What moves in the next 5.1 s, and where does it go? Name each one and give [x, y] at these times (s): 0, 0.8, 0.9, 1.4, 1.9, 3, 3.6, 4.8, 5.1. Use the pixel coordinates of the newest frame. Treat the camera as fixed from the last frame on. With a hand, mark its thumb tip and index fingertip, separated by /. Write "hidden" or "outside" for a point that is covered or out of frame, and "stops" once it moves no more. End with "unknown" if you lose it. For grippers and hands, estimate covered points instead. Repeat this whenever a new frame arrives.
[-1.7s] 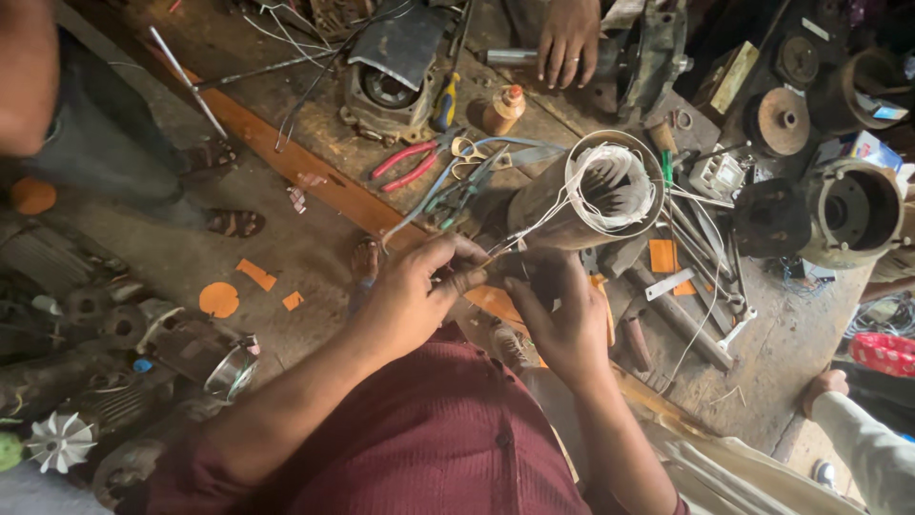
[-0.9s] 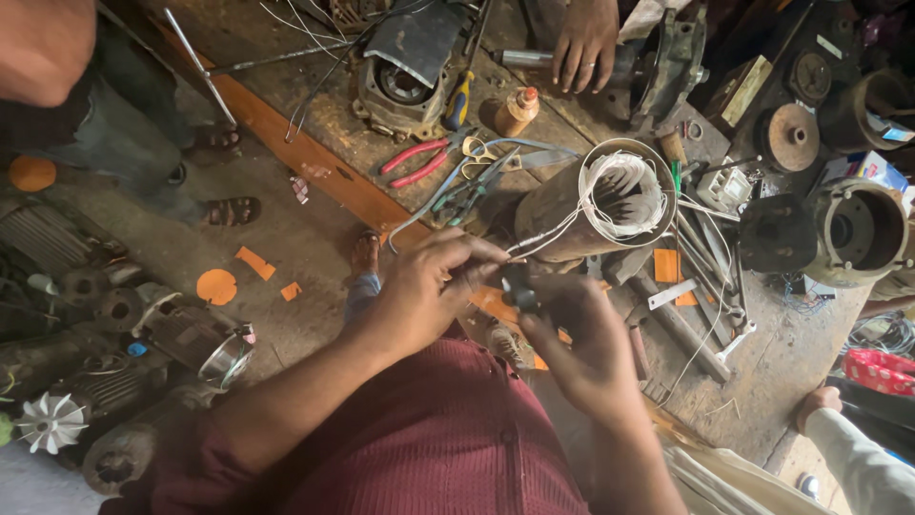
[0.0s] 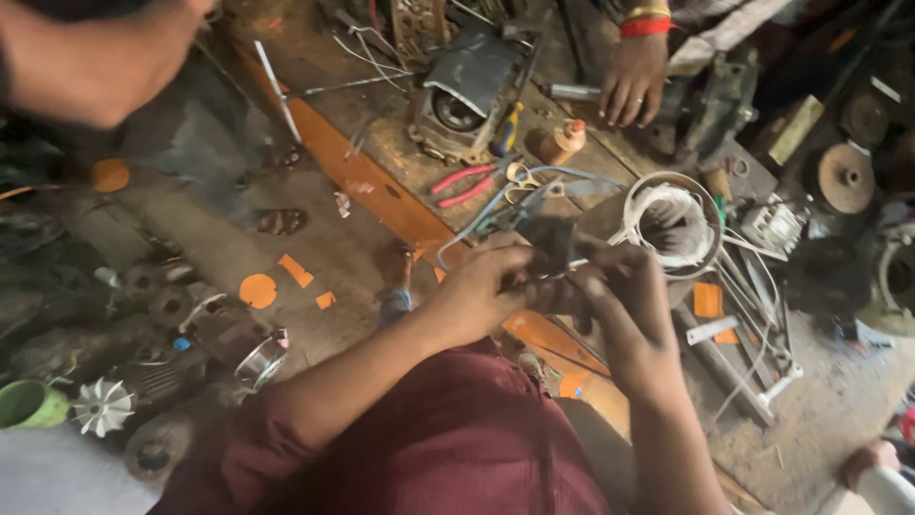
nearly empty black tape roll with cardboard core: [552, 240] [552, 232] [545, 233] [566, 229] [541, 214] hidden hidden hidden hidden
grey power cable: [479, 215] [497, 212] [496, 213] [509, 199] [504, 199] [470, 215] [497, 222] [544, 226] [532, 224]
white stator lead wires: [586, 257] [584, 260] [578, 261] [579, 255] [570, 256] [610, 251] [608, 260] [598, 269] [594, 272]
left hand: [548, 288]/[546, 268] [555, 263]/[543, 259] [554, 252]/[537, 261] [551, 262]/[540, 252] [542, 238]/[535, 223] [579, 264]/[560, 250] [599, 281]/[582, 264] [583, 314]/[579, 298] [560, 312]/[566, 285]
right hand: [590, 285]/[598, 263] [597, 279]/[612, 257] [587, 272]/[603, 260] [604, 279]/[615, 263] [581, 269]/[592, 239] [580, 279]/[591, 247] [583, 299]/[581, 270] [593, 324]/[601, 308] [582, 318]/[591, 306]

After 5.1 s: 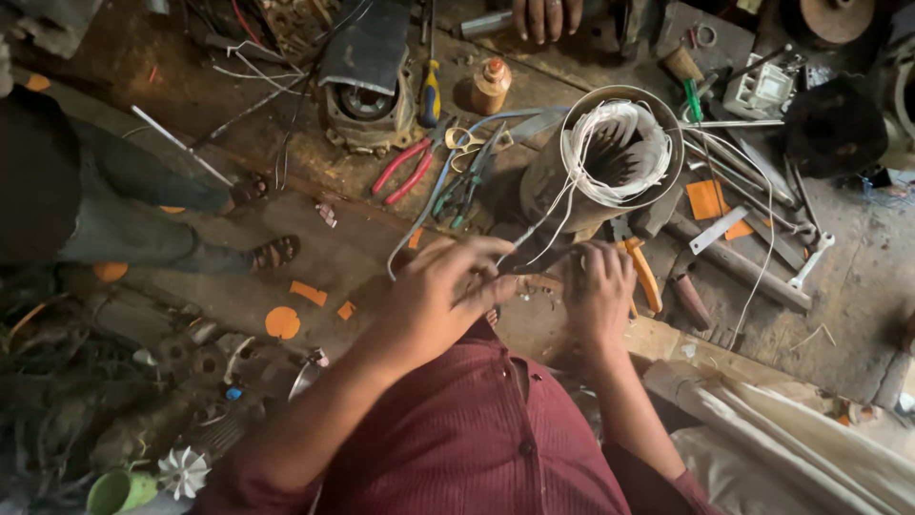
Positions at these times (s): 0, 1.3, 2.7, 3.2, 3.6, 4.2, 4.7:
strip of black insulating tape: hidden hidden [553, 306] [582, 319] [584, 328] [604, 342] [610, 348]
grey power cable: [423, 215] [393, 219] stops
green-handled pliers: [463, 189] [440, 146] [426, 155] stops
left hand: [510, 287]/[509, 254] [432, 182]/[459, 150] [578, 307]/[577, 307] [577, 324]/[581, 320] [579, 335]/[574, 321] [576, 339]/[572, 329] [584, 361]/[592, 351]
right hand: [567, 263]/[572, 248] [454, 232]/[475, 199] [587, 316]/[595, 293] [588, 336]/[590, 318] [586, 342]/[595, 317] [655, 358]/[649, 352] [616, 389]/[631, 365]

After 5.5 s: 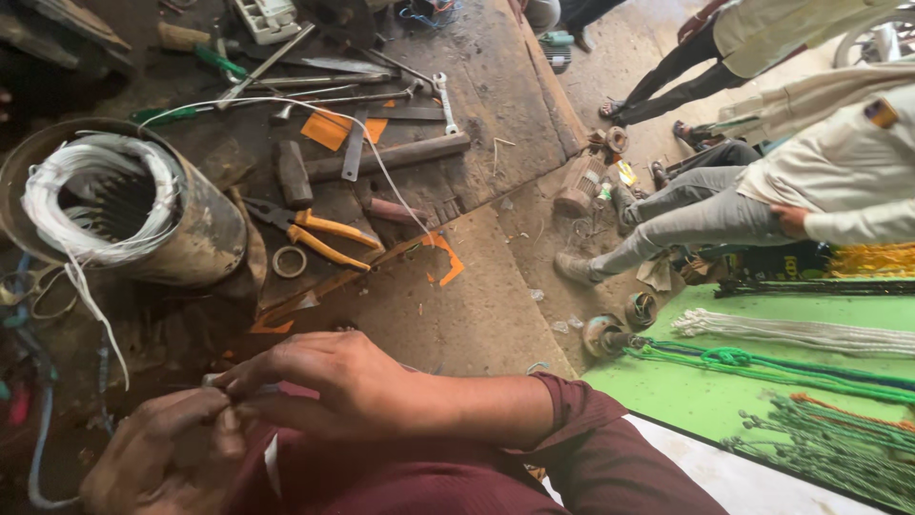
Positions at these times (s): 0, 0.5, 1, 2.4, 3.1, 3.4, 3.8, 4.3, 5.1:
strip of black insulating tape: [217, 383] [231, 411] [208, 390] [73, 274] [130, 389] [119, 397] [97, 404] [37, 405] outside
grey power cable: [46, 408] [46, 408] [46, 408] hidden [24, 385] [26, 389] [24, 391] [15, 388] [1, 386]
white stator lead wires: [91, 308] [91, 308] [91, 308] [32, 303] [54, 308] [49, 311] [35, 314] [5, 332] outside
left hand: [250, 410]/[219, 395] [237, 427]/[213, 410] [240, 425]/[213, 415] [15, 420]/outside outside outside outside outside [22, 444]/outside
right hand: [250, 419]/[245, 387] [246, 408]/[232, 384] [243, 393]/[232, 391] [57, 264]/[34, 252] [97, 379]/[112, 363] [86, 386]/[78, 364] [70, 397]/[72, 382] outside outside

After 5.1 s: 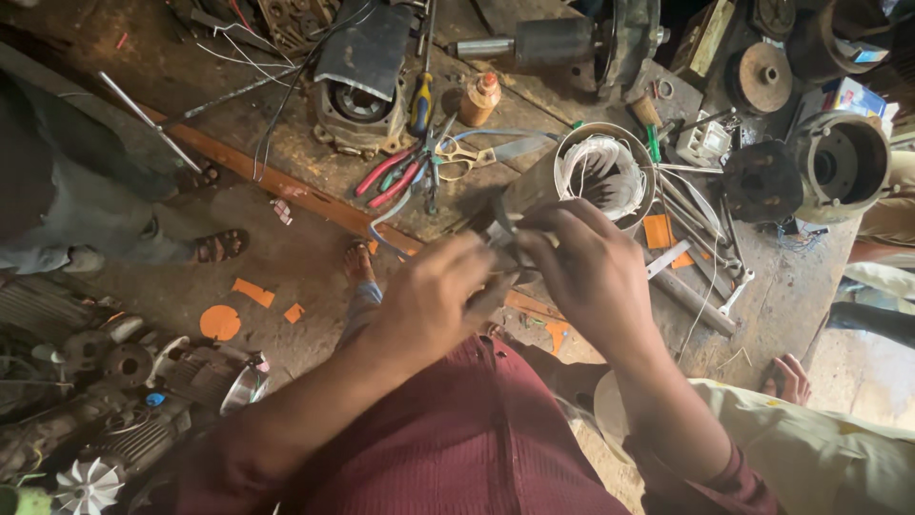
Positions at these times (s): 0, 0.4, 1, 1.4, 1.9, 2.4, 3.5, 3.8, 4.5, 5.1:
strip of black insulating tape: [502, 229] [503, 222] [505, 213] [507, 263] [525, 265] [531, 268] [517, 272] [517, 287] [518, 323] [515, 223]
grey power cable: [403, 200] [407, 211] [399, 208] [408, 219] [406, 217] [409, 216] [409, 222] [389, 216] [399, 217] [406, 216]
white stator lead wires: [530, 222] [533, 223] [527, 232] [534, 228] [508, 237] [530, 229] [530, 236] [522, 229] [526, 233] [494, 252]
left hand: [506, 289]/[501, 260] [492, 290]/[499, 273] [506, 289]/[505, 264] [500, 290]/[510, 278] [494, 308]/[501, 279] [510, 288]/[508, 267] [510, 281]/[514, 272] [495, 296]/[491, 281] [498, 290]/[500, 268] [501, 305]/[507, 272]
right hand: [525, 243]/[527, 229] [526, 273]/[520, 287] [535, 246]/[531, 225] [521, 274]/[514, 286] [522, 238]/[527, 222] [549, 273]/[550, 246] [536, 277]/[530, 260] [556, 271]/[559, 278] [519, 313]/[513, 292] [508, 237]/[524, 224]

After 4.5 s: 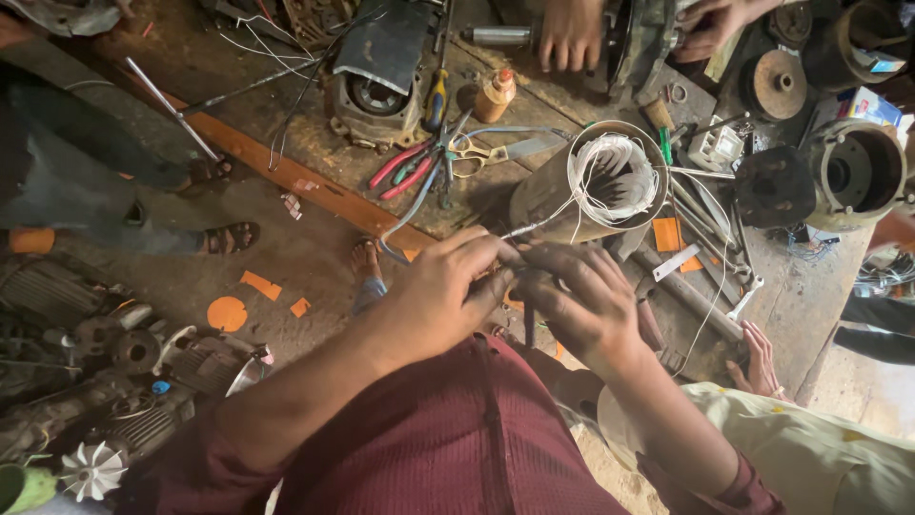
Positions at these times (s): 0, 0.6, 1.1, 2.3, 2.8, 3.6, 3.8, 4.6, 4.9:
strip of black insulating tape: [528, 312] [528, 215] [510, 307] hidden [514, 208] [514, 218] [520, 219] [512, 221] [510, 231]
white stator lead wires: [539, 223] [506, 242] [544, 221] [543, 222] [505, 239] [501, 232] [508, 236] [502, 238] [528, 230]
right hand: [529, 303]/[524, 281] [520, 228]/[536, 216] [544, 277]/[537, 293] [527, 284]/[517, 289] [521, 227]/[535, 210] [523, 222]/[527, 205] [544, 234]/[546, 213] [536, 222]/[529, 203] [553, 239]/[551, 222]

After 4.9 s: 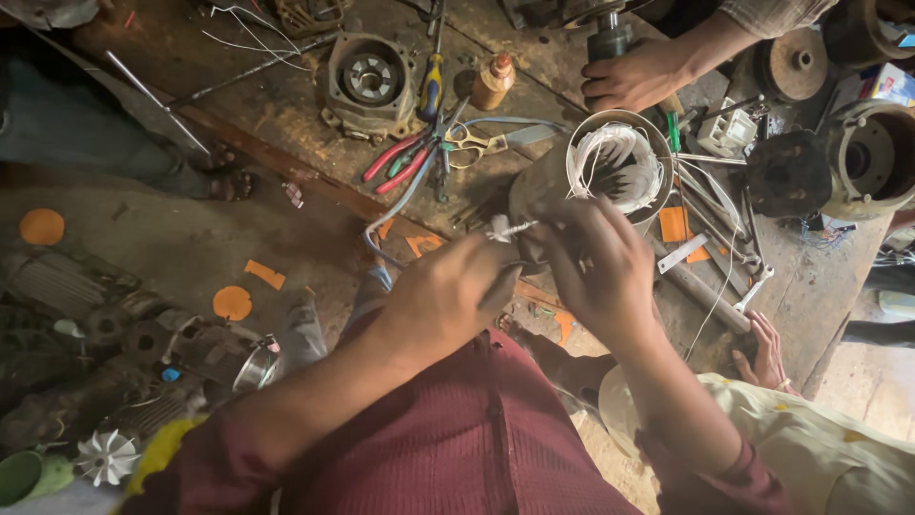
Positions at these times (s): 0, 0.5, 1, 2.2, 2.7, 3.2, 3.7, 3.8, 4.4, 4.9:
strip of black insulating tape: [503, 229] [522, 258] [517, 248] [526, 277] [514, 272] [515, 276] [518, 280] [519, 289] [511, 260] [512, 254]
white stator lead wires: [522, 227] [513, 233] [516, 228] [544, 223] [541, 221] [545, 224] [567, 199] [566, 200] [561, 204] [568, 199]
left hand: [511, 278]/[511, 250] [503, 286]/[500, 260] [484, 280]/[498, 251] [499, 280]/[507, 263] [495, 277]/[503, 255] [506, 278]/[512, 262] [486, 287]/[501, 246] [485, 281]/[514, 244] [500, 238]/[493, 226] [502, 256]/[492, 240]
right hand: [548, 236]/[546, 219] [540, 246]/[538, 232] [531, 228]/[530, 203] [552, 287]/[549, 279] [543, 304]/[529, 271] [522, 303]/[520, 294] [519, 237]/[525, 228] [519, 240]/[522, 228] [527, 249]/[510, 233] [523, 238]/[527, 231]

